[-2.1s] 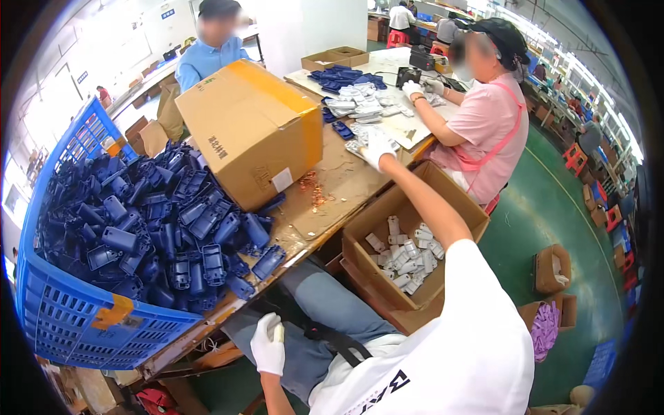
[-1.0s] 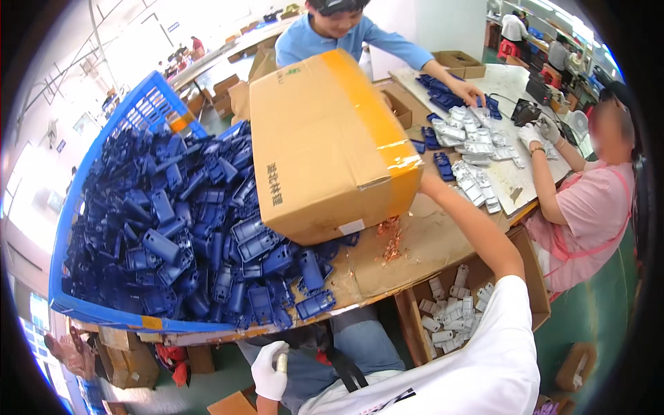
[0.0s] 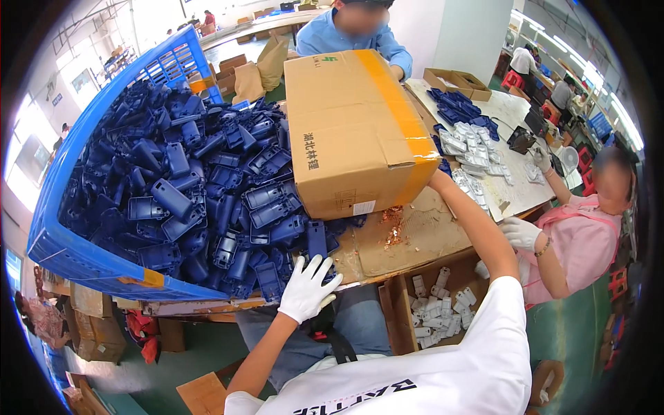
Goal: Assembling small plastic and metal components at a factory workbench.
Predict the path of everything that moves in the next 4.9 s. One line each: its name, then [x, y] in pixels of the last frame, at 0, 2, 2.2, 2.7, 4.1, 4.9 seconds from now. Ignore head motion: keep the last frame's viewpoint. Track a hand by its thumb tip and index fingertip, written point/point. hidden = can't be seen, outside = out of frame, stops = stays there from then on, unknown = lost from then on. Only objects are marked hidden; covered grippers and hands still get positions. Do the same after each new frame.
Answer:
blue phone casing: [329, 276] [332, 254] [329, 263] [294, 228] hidden hidden
white phone casing: hidden [436, 220] [437, 223] [454, 209] [345, 305] [341, 306]
left hand: [333, 297]/[338, 276] [324, 269]/[330, 266] [323, 275]/[333, 271] [286, 245]/[286, 239] [349, 310]/[346, 297] [344, 311]/[342, 297]
right hand: [404, 163]/[398, 152] [419, 248]/[435, 210] [421, 246]/[436, 210] [433, 229]/[454, 208] [392, 259]/[390, 249] [394, 254]/[395, 246]

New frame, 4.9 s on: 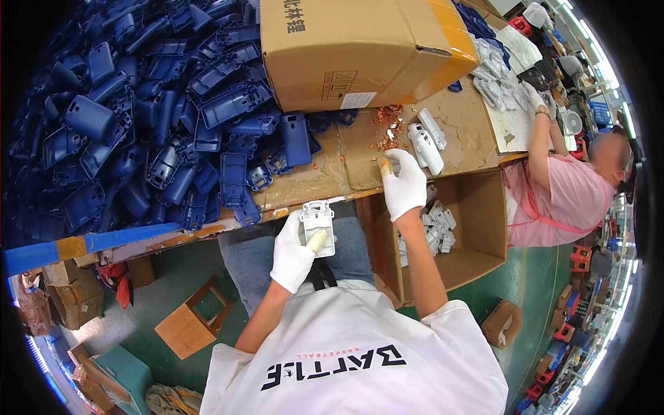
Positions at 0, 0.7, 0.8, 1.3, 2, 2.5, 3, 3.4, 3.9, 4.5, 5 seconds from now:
white phone casing: [319, 227] [321, 231] [323, 232] [314, 224] [315, 210] [337, 210] [353, 212] [354, 222] [341, 211] [309, 192] [313, 199]
left hand: [323, 233]/[319, 215] [323, 235]/[319, 215] [324, 236]/[321, 217] [317, 228]/[309, 206] [309, 223]/[303, 203] [327, 232]/[318, 199] [334, 239]/[334, 212] [333, 241]/[335, 226] [328, 219]/[327, 204] [304, 199]/[302, 186] [305, 213]/[307, 197]
right hand: [386, 164]/[388, 154] [384, 162]/[378, 155] [382, 161]/[376, 154] [331, 222]/[322, 211] [317, 207]/[323, 194] [336, 211]/[334, 200] [344, 219]/[344, 213] [339, 225]/[347, 221] [338, 220]/[334, 208] [324, 224]/[317, 192] [308, 230]/[304, 205]

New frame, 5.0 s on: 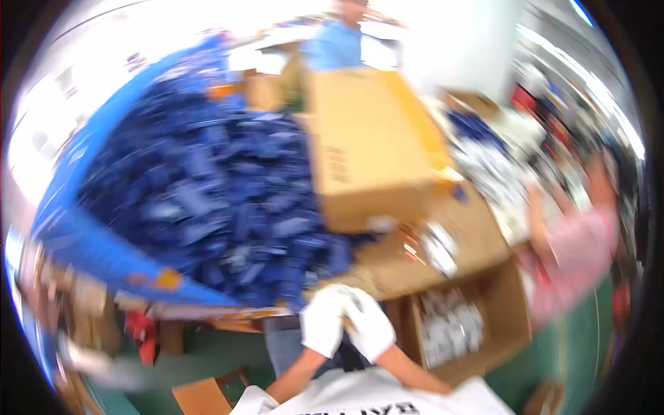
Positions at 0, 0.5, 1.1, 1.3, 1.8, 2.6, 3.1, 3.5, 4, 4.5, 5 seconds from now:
white phone casing: [347, 295] [349, 299] [466, 215] [468, 199] [472, 203] stops
white phone casing: [440, 234] [440, 234] [440, 234] [440, 234] [438, 223] [462, 231] [364, 316] [356, 317] [356, 313] [353, 315] [350, 314]
left hand: [341, 302]/[343, 292] [347, 299]/[352, 287] [363, 296]/[357, 275] [366, 310]/[363, 293] [350, 313]/[353, 301] [326, 317]/[333, 312] [369, 316]/[374, 314] [366, 327]/[368, 311] [369, 324]/[368, 315] [370, 328]/[367, 306] [364, 325]/[364, 306]
right hand: [343, 318]/[341, 298] [355, 323]/[364, 300] [461, 227]/[466, 217] [453, 215]/[463, 202] [431, 232]/[441, 230] [466, 240]/[466, 237] [386, 325]/[378, 318] [422, 260]/[418, 256] [425, 254]/[426, 253] [421, 256]/[418, 253] [377, 301]/[378, 294]

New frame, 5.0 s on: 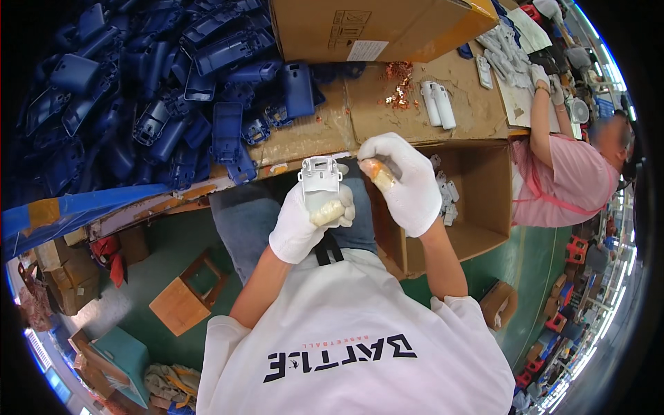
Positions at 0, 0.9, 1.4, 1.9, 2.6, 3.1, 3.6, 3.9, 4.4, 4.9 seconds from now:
white phone casing: [322, 187] [322, 192] [323, 191] [331, 193] [330, 200] [325, 203] [324, 185] [339, 165] [341, 166] [331, 168]
left hand: [344, 206]/[341, 170] [343, 201]/[338, 173] [341, 201]/[331, 173] [343, 209]/[337, 178] [323, 202]/[326, 178] [316, 199]/[317, 187] [321, 178]/[320, 170] [336, 178]/[330, 149] [337, 176]/[333, 150] [331, 178]/[326, 149]
right hand: [364, 167]/[366, 157] [337, 190]/[332, 182] [330, 190]/[331, 175] [335, 189]/[332, 174] [339, 197]/[336, 178] [336, 201]/[329, 183] [335, 205]/[336, 172] [339, 201]/[351, 159] [357, 194]/[345, 159] [347, 190]/[336, 162]

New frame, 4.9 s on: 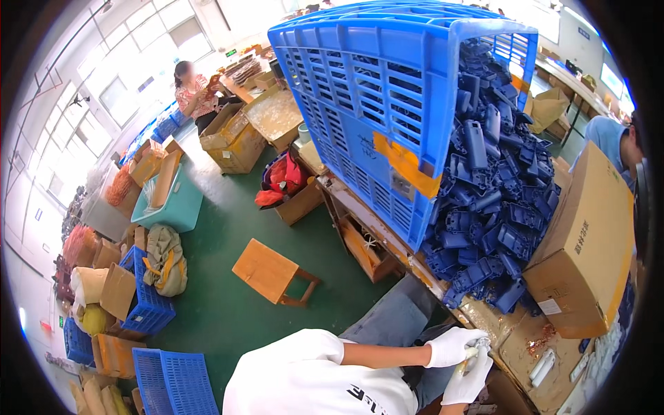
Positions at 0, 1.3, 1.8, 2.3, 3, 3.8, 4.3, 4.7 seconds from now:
white phone casing: [477, 347] [589, 358] [589, 358] hidden hidden hidden hidden hidden
white phone casing: [538, 366] [539, 365] [481, 363] [446, 340] [446, 349] [451, 347] [450, 352] [449, 354]
left hand: [475, 351]/[487, 335] [443, 342]/[447, 347] [469, 349]/[479, 342] [459, 335]/[465, 330] [454, 348]/[452, 352] [461, 348]/[458, 343] [464, 351]/[461, 357] [461, 352]/[461, 355]
right hand: [467, 365]/[483, 346] [537, 370]/[553, 365] [498, 356]/[496, 352] [520, 361]/[528, 355] [511, 359]/[517, 352] [517, 349]/[516, 346] [516, 350]/[518, 348] [530, 353]/[535, 349]

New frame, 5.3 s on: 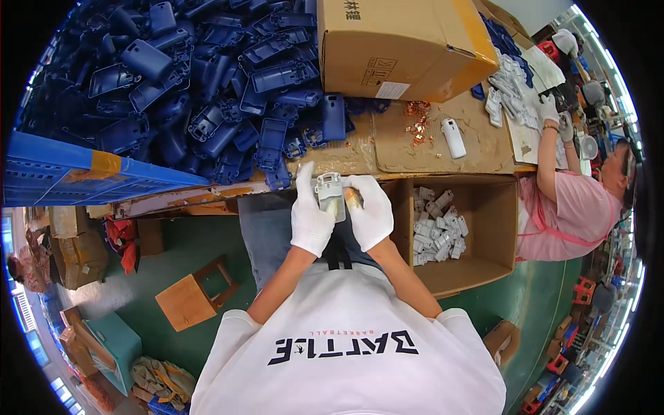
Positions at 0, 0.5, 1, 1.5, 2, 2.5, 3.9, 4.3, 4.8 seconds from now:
white phone casing: [331, 195] [326, 190] [337, 196] [331, 203] [336, 206] hidden [381, 189] [390, 183] [395, 177]
left hand: [329, 200]/[311, 169] [331, 195]/[321, 178] [337, 205]/[330, 185] [327, 208]/[326, 186] [328, 201]/[338, 186] [330, 170]/[336, 158] [389, 187]/[398, 185] [396, 182]/[405, 180] [403, 179]/[406, 162]
right hand: [351, 194]/[350, 184] [334, 193]/[333, 184] [336, 195]/[337, 187] [335, 201]/[336, 189] [344, 202]/[346, 195] [340, 191]/[345, 168] [373, 214]/[387, 198] [380, 208]/[395, 196] [397, 193]/[407, 178]

